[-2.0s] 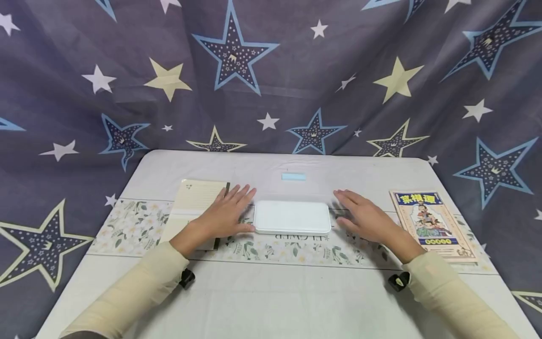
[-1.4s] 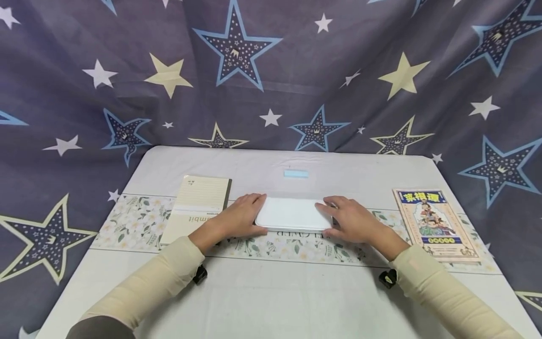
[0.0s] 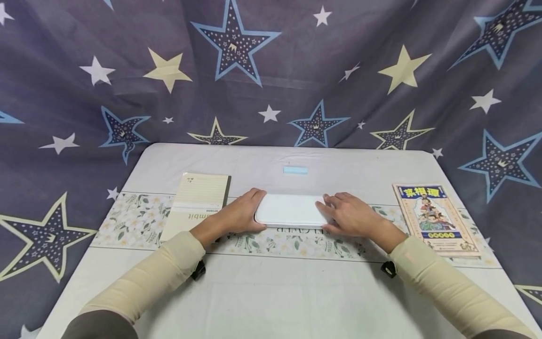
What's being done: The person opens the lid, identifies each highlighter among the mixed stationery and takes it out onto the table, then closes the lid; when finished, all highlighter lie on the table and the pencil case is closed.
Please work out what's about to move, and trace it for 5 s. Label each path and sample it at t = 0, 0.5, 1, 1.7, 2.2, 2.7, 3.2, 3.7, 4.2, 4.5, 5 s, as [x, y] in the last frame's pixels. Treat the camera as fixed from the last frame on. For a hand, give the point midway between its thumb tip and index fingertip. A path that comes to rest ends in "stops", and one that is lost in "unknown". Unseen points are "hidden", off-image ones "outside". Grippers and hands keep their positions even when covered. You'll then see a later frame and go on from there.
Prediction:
white hinged pencil case: [293, 210] [293, 209] [293, 210] [293, 202] stops
right hand: [314, 214] [315, 209] [320, 198] [321, 175] [322, 168] [325, 170] [309, 188] [294, 207] [290, 210] [292, 210] [295, 209]

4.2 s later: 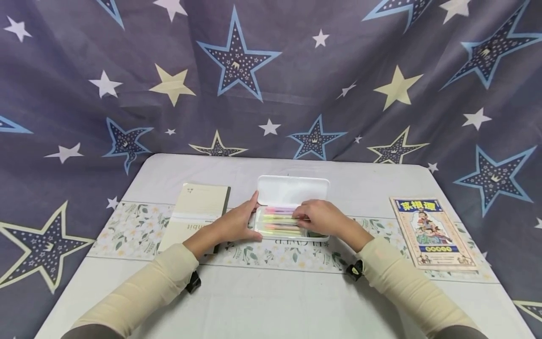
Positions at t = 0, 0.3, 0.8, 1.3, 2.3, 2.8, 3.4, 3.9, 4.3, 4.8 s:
yellow highlighter: [281, 217] [281, 216] [283, 216] [286, 219] [320, 211] [339, 212] [352, 216] [355, 215] stops
right hand: [289, 221] [291, 221] [294, 219] [296, 218] [330, 213] [351, 214] [363, 216] [365, 217] [365, 216] [347, 210]

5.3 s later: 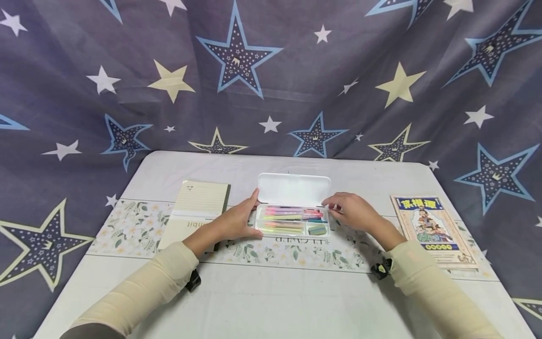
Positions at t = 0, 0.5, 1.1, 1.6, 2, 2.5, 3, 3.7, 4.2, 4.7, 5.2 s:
yellow highlighter: [283, 218] [283, 218] [283, 218] [282, 218] [283, 218] [292, 214] [304, 217] [325, 215] [340, 215] [354, 219] [359, 220]
right hand: [319, 207] [299, 213] [290, 218] [289, 218] [291, 218] [301, 214] [314, 216] [334, 216] [349, 217] [364, 219] [368, 222]

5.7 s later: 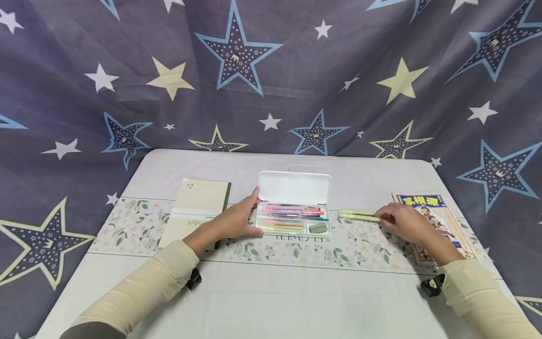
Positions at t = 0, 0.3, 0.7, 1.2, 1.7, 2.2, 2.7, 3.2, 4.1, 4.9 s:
right hand: [371, 219] [372, 219] [372, 217] [366, 213] [335, 204] [309, 207] [295, 209] [289, 212] [289, 214] [299, 212]

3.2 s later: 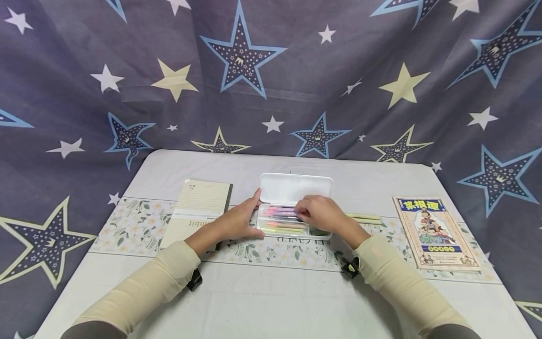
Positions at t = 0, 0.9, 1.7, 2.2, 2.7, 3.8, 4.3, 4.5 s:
pale purple highlighter: [285, 213] [285, 213] [293, 211] [312, 212] [336, 213] [361, 224] stops
right hand: [291, 214] [291, 216] [301, 214] [319, 213] [343, 216] [368, 227] stops

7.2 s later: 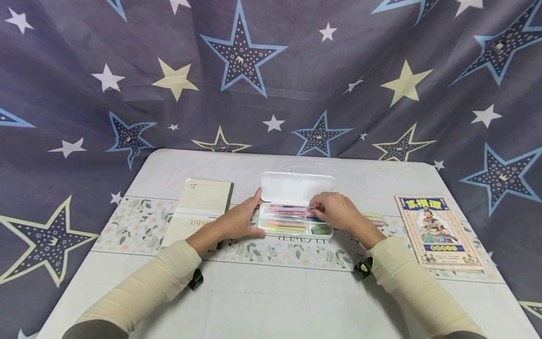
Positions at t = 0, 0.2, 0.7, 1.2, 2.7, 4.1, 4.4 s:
pale pink highlighter: [289, 210] [289, 210] [289, 210] [287, 210] [333, 204] [362, 209] [362, 209]
right hand: [305, 209] [302, 210] [298, 211] [292, 212] [342, 206] [370, 211] [369, 211]

